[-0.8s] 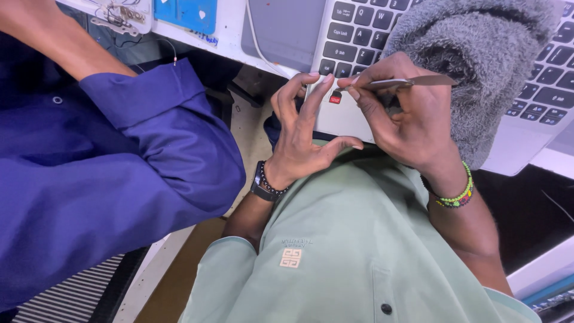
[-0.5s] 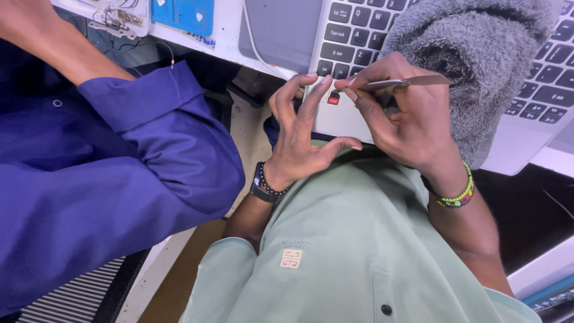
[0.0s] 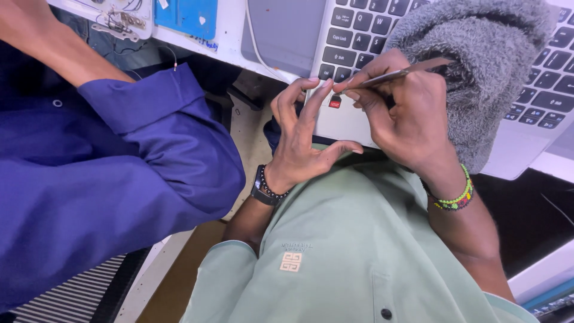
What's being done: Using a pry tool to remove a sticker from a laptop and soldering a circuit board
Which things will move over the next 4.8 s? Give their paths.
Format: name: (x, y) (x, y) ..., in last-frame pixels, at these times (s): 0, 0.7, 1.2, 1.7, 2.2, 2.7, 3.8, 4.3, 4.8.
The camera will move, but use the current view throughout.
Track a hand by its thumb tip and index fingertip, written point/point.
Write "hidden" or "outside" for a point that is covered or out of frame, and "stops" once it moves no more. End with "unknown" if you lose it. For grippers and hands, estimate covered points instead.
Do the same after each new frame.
right hand: (355, 87)/(343, 90) (356, 86)/(350, 88) (355, 84)/(358, 87) (355, 85)/(353, 88) (355, 84)/(360, 87) (357, 84)/(363, 89) (357, 84)/(364, 86) (353, 83)/(363, 86) (352, 83)/(358, 88)

